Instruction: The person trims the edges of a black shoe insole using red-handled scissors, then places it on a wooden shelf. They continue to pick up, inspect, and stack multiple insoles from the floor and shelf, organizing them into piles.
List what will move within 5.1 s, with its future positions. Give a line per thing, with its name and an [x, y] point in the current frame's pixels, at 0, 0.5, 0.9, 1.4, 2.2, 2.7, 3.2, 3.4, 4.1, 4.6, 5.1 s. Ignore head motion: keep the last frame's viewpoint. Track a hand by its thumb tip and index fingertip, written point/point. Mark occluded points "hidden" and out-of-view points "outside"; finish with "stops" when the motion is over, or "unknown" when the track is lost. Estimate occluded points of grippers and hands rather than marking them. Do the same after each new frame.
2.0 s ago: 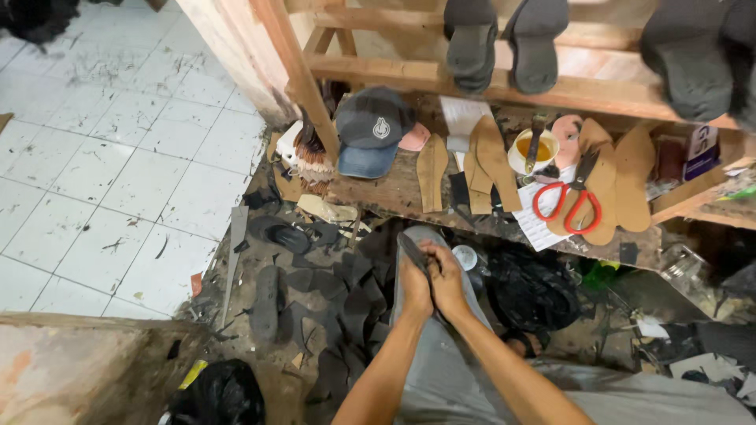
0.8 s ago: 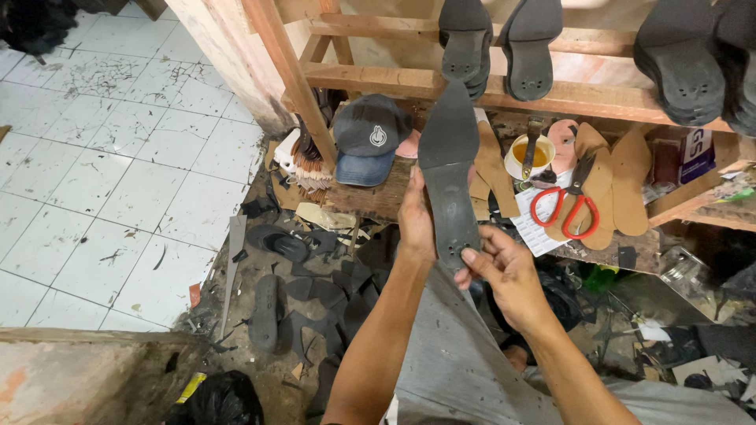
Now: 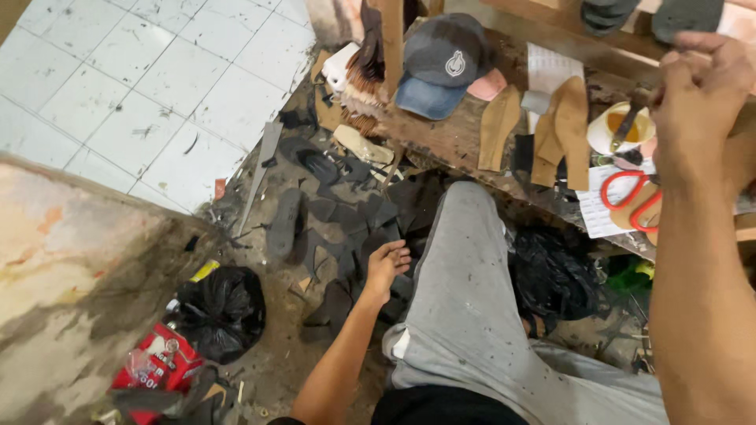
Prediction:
black pointed insole: hidden hidden hidden hidden [372, 230] [363, 233] [369, 234] [375, 238] [363, 227] [379, 196] [374, 200]
black pointed insole: hidden hidden hidden hidden hidden hidden hidden hidden hidden [354, 221] [363, 202]
left hand: [398, 246]/[404, 240] [375, 294]/[369, 285] [355, 262]/[328, 241] [381, 245]/[336, 232] [383, 228]/[340, 225] [369, 219]/[354, 229] [370, 228]/[375, 232] [370, 236]/[374, 237] [366, 229]/[362, 236] [365, 229]/[357, 221] [397, 245]/[383, 224]
right hand: [661, 68]/[673, 55] [406, 205]/[401, 200] [347, 235]/[346, 230] [369, 220]/[369, 213] [376, 219]/[389, 210] [376, 230]/[375, 223] [377, 223]/[388, 214] [381, 225]/[389, 217] [371, 250]/[367, 226] [372, 218]/[388, 203] [366, 231]/[379, 210]

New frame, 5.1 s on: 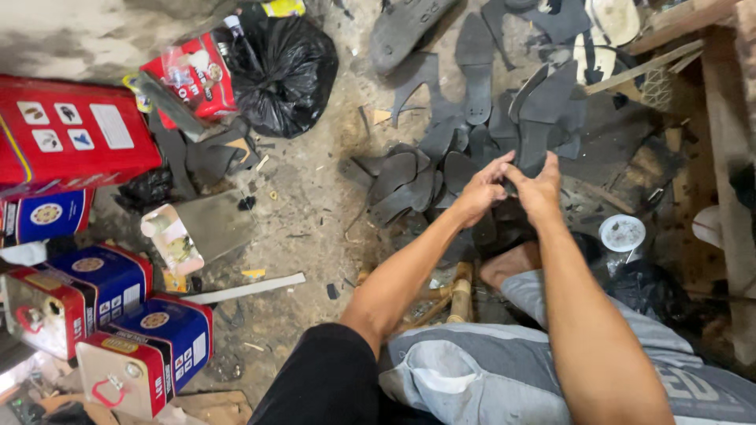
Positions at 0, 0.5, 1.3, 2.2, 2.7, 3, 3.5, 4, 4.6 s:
black pointed insole: [542, 116] [527, 132] [590, 129] [606, 145] stops
black pointed insole: [526, 100] [502, 124] [502, 124] hidden hidden hidden hidden hidden hidden
stack of black insoles: hidden [391, 178] [447, 146] [563, 131] [563, 124] [553, 132] [565, 126] [632, 168] [595, 165]
black pointed insole: [475, 67] [475, 67] [475, 67] [475, 67] [485, 59] [467, 121] [538, 122] hidden hidden
left hand: [507, 192]/[518, 149] [400, 190]/[398, 175] [441, 189]/[442, 167] [494, 116]/[489, 94] [494, 85]/[480, 76] [484, 142]/[476, 130] [535, 187]/[533, 162] [517, 200]/[515, 173] [515, 188]/[496, 159]
right hand: [493, 157]/[535, 135] [498, 174]/[545, 151] [544, 156]/[603, 144] [563, 139]/[595, 111] [535, 155]/[568, 113] [516, 171]/[555, 132] [526, 159]/[554, 126] [620, 213]/[641, 177] [583, 209]/[607, 166]

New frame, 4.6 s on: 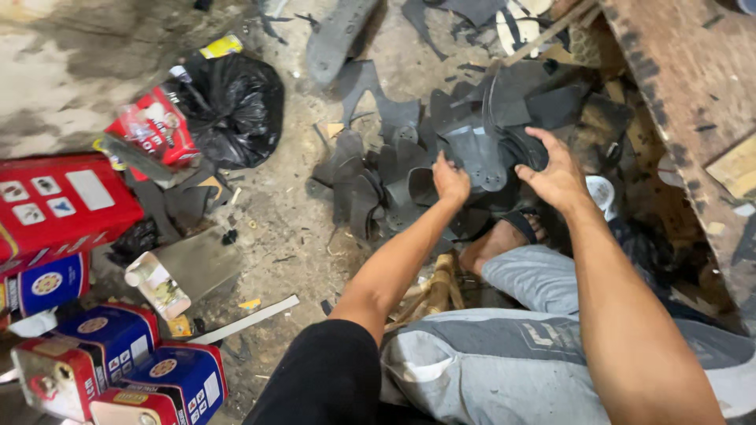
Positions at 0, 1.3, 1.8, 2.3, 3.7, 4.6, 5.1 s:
stack of black insoles: [513, 124] [424, 122] [453, 114] [436, 113] hidden hidden hidden
black pointed insole: hidden hidden [405, 181] [391, 159] [645, 320] outside outside
left hand: [463, 164]/[440, 141] [367, 232]/[337, 211] [393, 167]/[390, 165] [360, 125]/[365, 117] [626, 349]/[688, 314] outside outside
right hand: [513, 168]/[525, 123] [410, 161]/[431, 129] [437, 160]/[460, 121] [430, 169]/[445, 122] unknown

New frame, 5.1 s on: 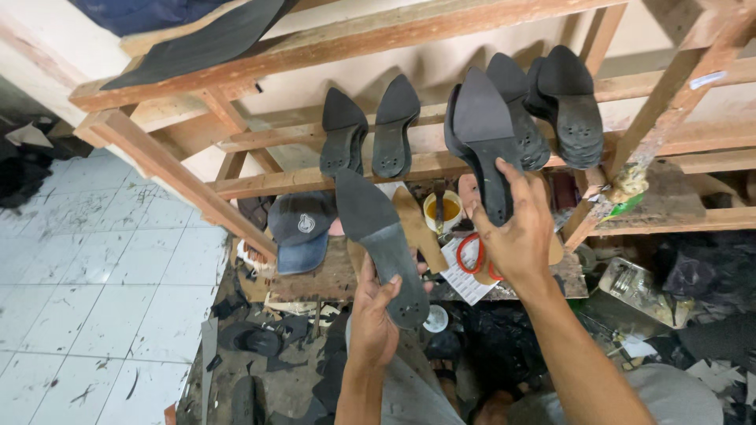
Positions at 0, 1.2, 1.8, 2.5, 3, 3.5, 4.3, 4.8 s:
stack of black insoles: [484, 139] [365, 253] [365, 253] [365, 253] [365, 253] [365, 253] hidden hidden
black pointed insole: [380, 246] [277, 326] [307, 350] hidden hidden [329, 333] [335, 324] [333, 343]
black pointed insole: hidden hidden [347, 381] [322, 305] [370, 246] hidden hidden hidden
left hand: [400, 275]/[388, 236] [299, 355]/[299, 329] [343, 390]/[338, 388] [340, 332]/[336, 325] [325, 300]/[325, 292] [358, 358]/[344, 372] [356, 377]/[348, 387] [350, 368]/[347, 379]
right hand: [474, 203]/[500, 157] [299, 359]/[283, 321] [326, 366]/[311, 345] [344, 362]/[336, 344] [350, 351]/[338, 335] [349, 350]/[337, 323] [357, 347]/[342, 318] [359, 362]/[342, 336]

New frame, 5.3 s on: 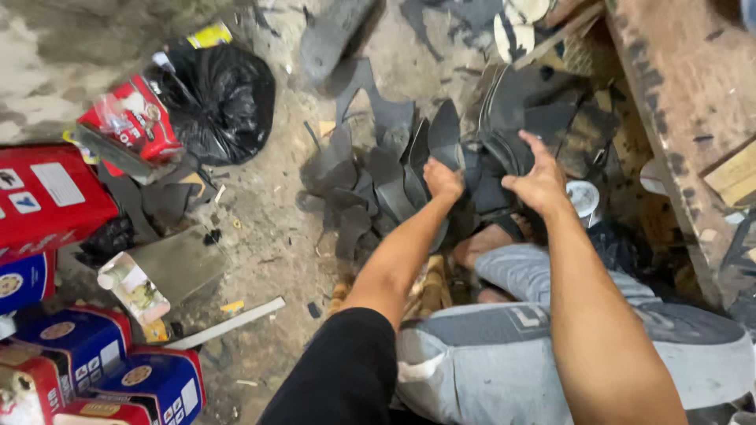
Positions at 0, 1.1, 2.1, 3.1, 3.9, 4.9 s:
stack of black insoles: [503, 118] [486, 113] [518, 108] outside hidden hidden
black pointed insole: hidden hidden [394, 149] [451, 136] [483, 109] [440, 132]
left hand: [460, 159]/[429, 147] [415, 154]/[415, 152] [417, 173]/[407, 150] [450, 167]/[447, 158] [419, 203]/[412, 191] [437, 176]/[450, 168]
right hand: [498, 178]/[518, 123] [470, 171]/[495, 114] [490, 153]/[525, 107] [730, 170]/outside [482, 176]/[511, 133] [435, 194]/[445, 141]

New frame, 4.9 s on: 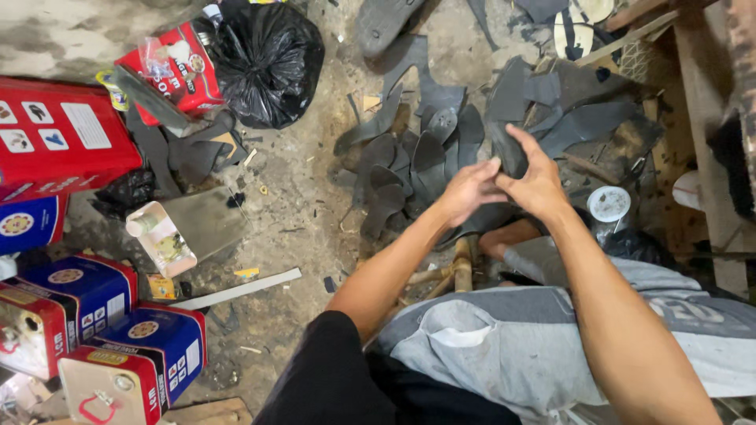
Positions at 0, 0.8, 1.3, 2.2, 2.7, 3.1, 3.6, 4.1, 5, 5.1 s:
black pointed insole: [509, 116] [478, 130] [481, 124] [607, 130] [629, 111] [579, 103] [596, 83] [635, 93] hidden hidden
black pointed insole: [429, 165] [405, 180] [437, 165] hidden hidden hidden hidden hidden hidden hidden
black pointed insole: hidden hidden hidden [491, 125] [573, 125] [551, 113] [531, 86] [556, 98] [647, 123] [679, 140]
left hand: [492, 161]/[503, 155] [399, 169]/[416, 163] [398, 148]/[447, 152] [492, 134]/[477, 120] [563, 166]/[554, 154] [549, 149]/[538, 128] [519, 141]/[504, 116] [534, 147]/[545, 130] [608, 219]/[609, 171] [630, 242]/[629, 190]
right hand: [494, 177]/[511, 126] [480, 192]/[490, 141] [476, 188]/[497, 135] [565, 178]/[607, 135] [576, 169]/[651, 124] [545, 169]/[600, 111] [546, 155]/[608, 102] [582, 188]/[639, 127] unknown

